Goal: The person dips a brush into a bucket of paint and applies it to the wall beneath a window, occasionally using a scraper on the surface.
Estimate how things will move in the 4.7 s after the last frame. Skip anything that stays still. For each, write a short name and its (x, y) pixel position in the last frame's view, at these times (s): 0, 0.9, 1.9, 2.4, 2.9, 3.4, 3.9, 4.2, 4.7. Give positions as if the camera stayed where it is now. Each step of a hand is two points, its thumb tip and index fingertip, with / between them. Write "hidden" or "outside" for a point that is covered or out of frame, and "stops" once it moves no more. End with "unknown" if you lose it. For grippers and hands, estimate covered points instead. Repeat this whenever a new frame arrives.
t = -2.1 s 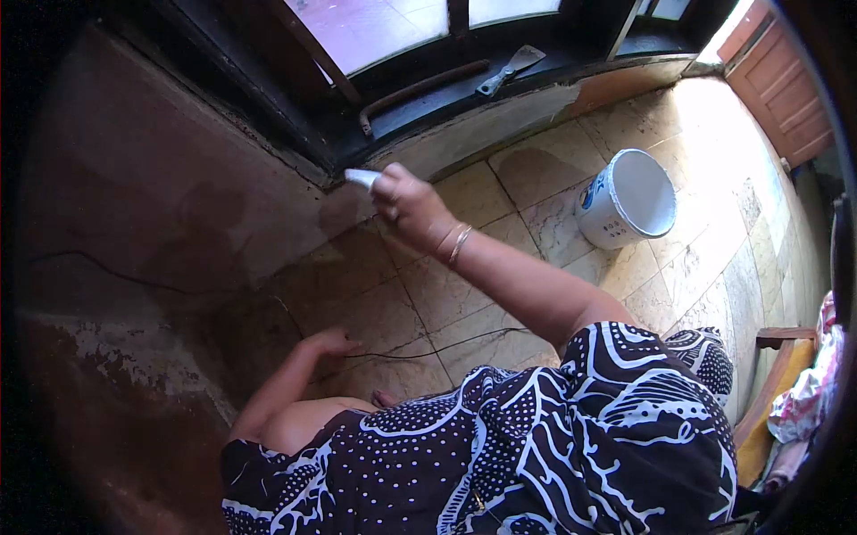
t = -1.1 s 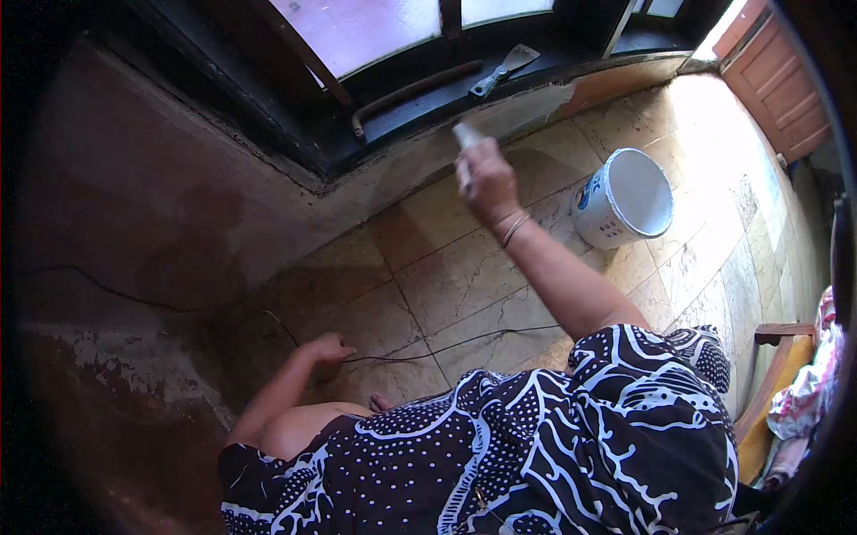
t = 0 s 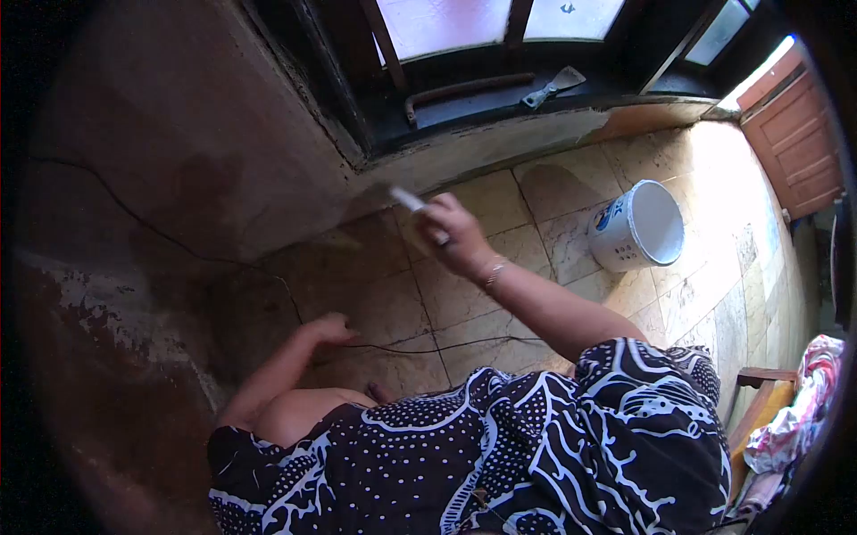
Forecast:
white paintbrush: (415, 206) (353, 212) (550, 156) (484, 164) (640, 133) (694, 220) (668, 216) (645, 221) (696, 216)
left hand: (361, 333)/(344, 323) (365, 339)/(350, 335) (368, 323)/(353, 314) (388, 307)/(373, 295) (350, 370)/(357, 384) (351, 369)/(358, 383) (347, 363)/(355, 378) (331, 351)/(342, 367) (547, 199)/(539, 224)
right hand: (423, 223)/(422, 213) (372, 234)/(362, 223) (548, 161)/(548, 155) (498, 169)/(491, 163) (660, 109)/(650, 111) (717, 204)/(707, 210) (676, 209)/(675, 207) (643, 220)/(644, 215) (717, 210)/(708, 212)

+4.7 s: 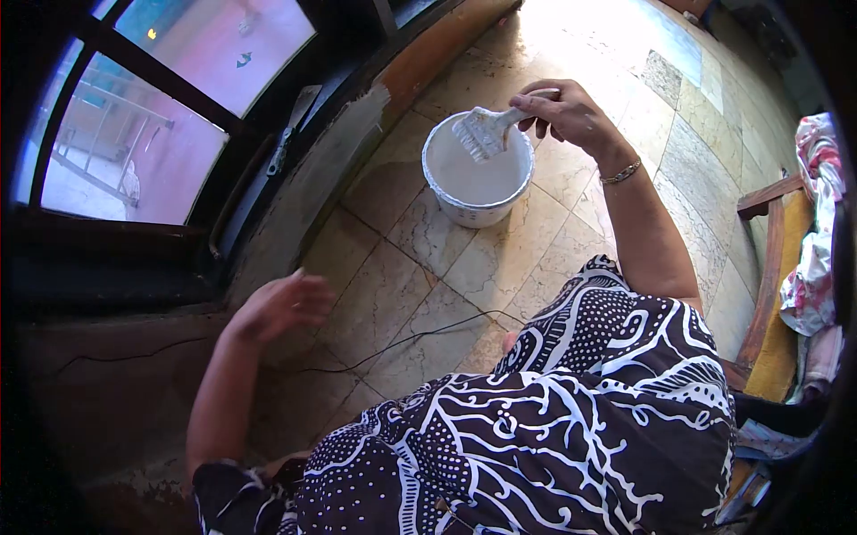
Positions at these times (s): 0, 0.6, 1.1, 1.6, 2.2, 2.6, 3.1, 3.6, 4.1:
white paintbrush: (495, 126) (514, 146) (520, 144) (545, 129) (574, 137) (577, 149) (574, 147) (580, 151) (577, 154)
white paint bucket with blue label: (478, 169) (478, 167) (516, 156) (526, 152) (531, 150) stops
left hand: (299, 267)/(324, 279) (402, 178)/(452, 189) (453, 161)/(490, 177) (455, 154)/(492, 169) unknown
right hand: (516, 97)/(515, 105) (555, 119)/(548, 127) (507, 124)/(516, 123) (575, 95)/(571, 103) (627, 126)/(611, 127) (620, 149)/(618, 157) (609, 153)/(617, 162) (610, 165)/(620, 168) (604, 160)/(614, 169)

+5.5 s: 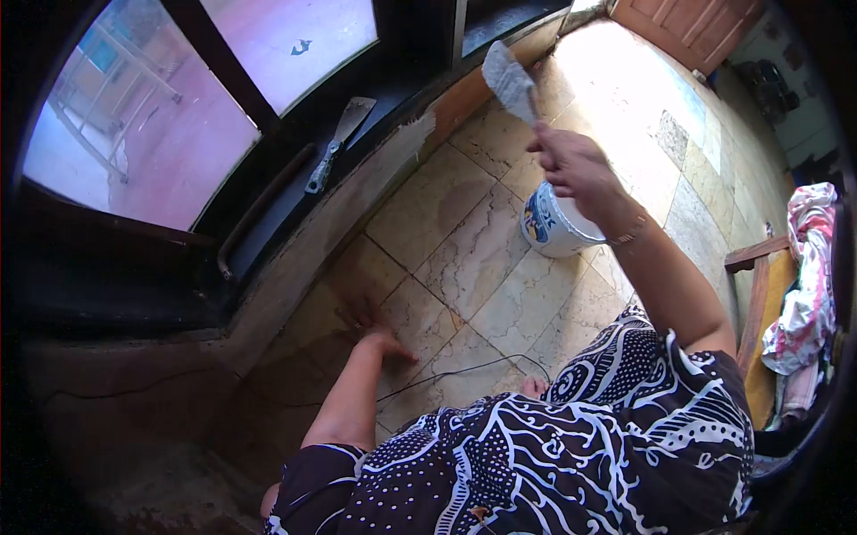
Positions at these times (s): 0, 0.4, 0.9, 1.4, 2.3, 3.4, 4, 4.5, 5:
white paintbrush: (517, 94) (487, 110) (452, 122) (434, 159) (382, 206) (355, 246) (472, 102) (343, 249) (462, 101)
left hand: (411, 355)/(382, 330) (416, 354)/(390, 337) (409, 350)/(380, 325) (413, 353)/(361, 297) (415, 357)/(389, 328) (414, 360)/(385, 314) (412, 361)/(385, 330) (416, 358)/(386, 307) (412, 354)/(383, 323)
right hand: (538, 122)/(533, 148) (489, 121)/(483, 132) (452, 137)/(456, 144) (441, 179)/(445, 190) (397, 223)/(402, 233) (375, 260)/(380, 264) (466, 116)/(469, 129) (369, 271)/(377, 271) (479, 112)/(482, 106)

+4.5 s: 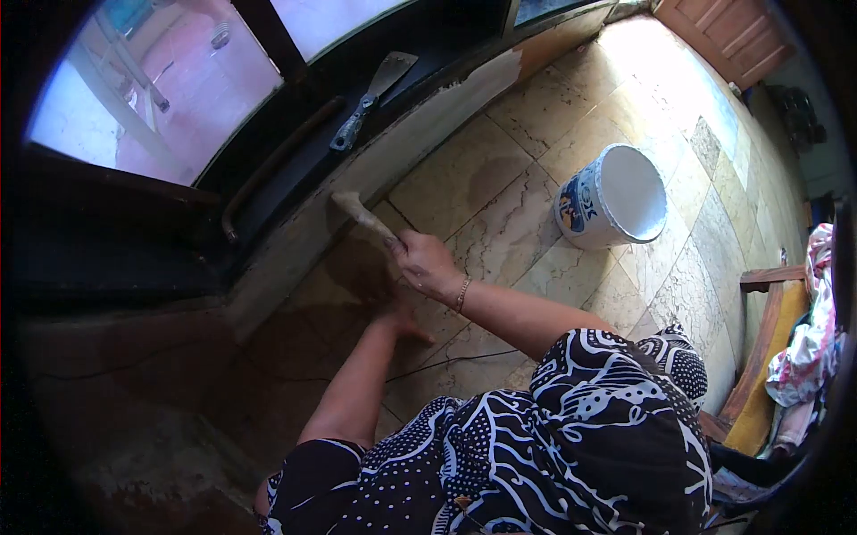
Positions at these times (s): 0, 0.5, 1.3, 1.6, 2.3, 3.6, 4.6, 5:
white paintbrush: (364, 217) (515, 70) (492, 75) (413, 141) (372, 180) (510, 62) (549, 36) (479, 95)
left hand: (429, 339)/(402, 282) (424, 334)/(396, 298) (428, 340)/(403, 293) (427, 339)/(400, 297) (426, 333)/(394, 275) (425, 338)/(394, 292) (429, 337)/(379, 269) unknown
right hand: (392, 243)/(400, 244) (533, 85)/(535, 79) (510, 83)/(511, 79) (436, 156)/(445, 156) (399, 183)/(409, 183) (533, 60)/(537, 59) (559, 30)/(567, 27) (515, 91)/(519, 88)

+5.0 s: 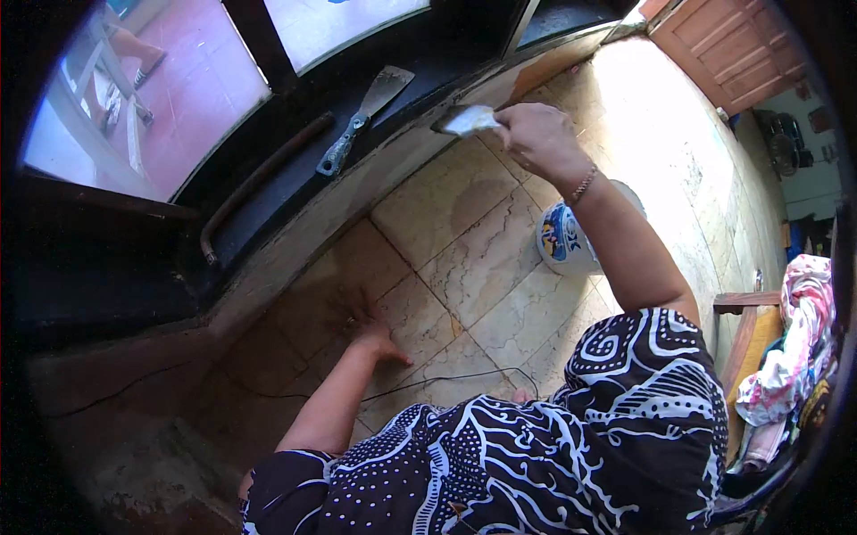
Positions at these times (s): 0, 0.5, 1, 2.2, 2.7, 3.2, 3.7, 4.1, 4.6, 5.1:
white paintbrush: (474, 122) (534, 65) (543, 70) (436, 154) (353, 226) (296, 266) (516, 103) (398, 192) (518, 106) (345, 240)
right hand: (513, 121)/(516, 117) (549, 61)/(551, 64) (561, 74)/(567, 73) (461, 171)/(465, 169) (374, 252)/(379, 237) (343, 280)/(321, 254) (522, 120)/(518, 120) (411, 208)/(409, 213) (514, 119)/(510, 126) (364, 255)/(367, 262)

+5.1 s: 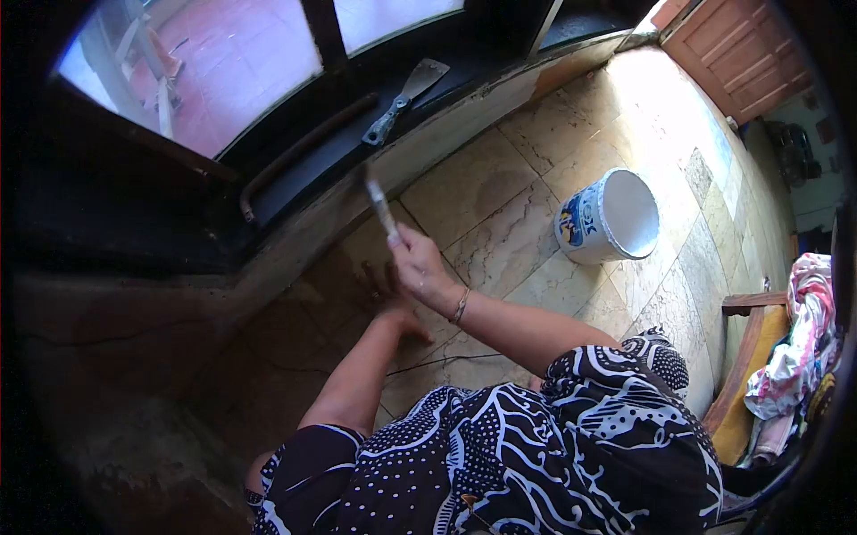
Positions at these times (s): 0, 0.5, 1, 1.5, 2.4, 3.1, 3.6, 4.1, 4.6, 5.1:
white paintbrush: (382, 209) (427, 161) (259, 309) (414, 197) (406, 216) (461, 175) (371, 233) (526, 133) (544, 122) (498, 138)
left hand: (421, 331)/(397, 267) (373, 339)/(357, 318) (343, 533)/(347, 515) unknown
right hand: (399, 224)/(400, 232) (420, 180)/(417, 190) (278, 323)/(275, 312) (419, 208)/(418, 217) (419, 233)/(430, 230) (477, 196)/(481, 191) (397, 249)/(400, 240) (529, 153)/(533, 146) (539, 134)/(542, 136) (503, 157)/(508, 156)

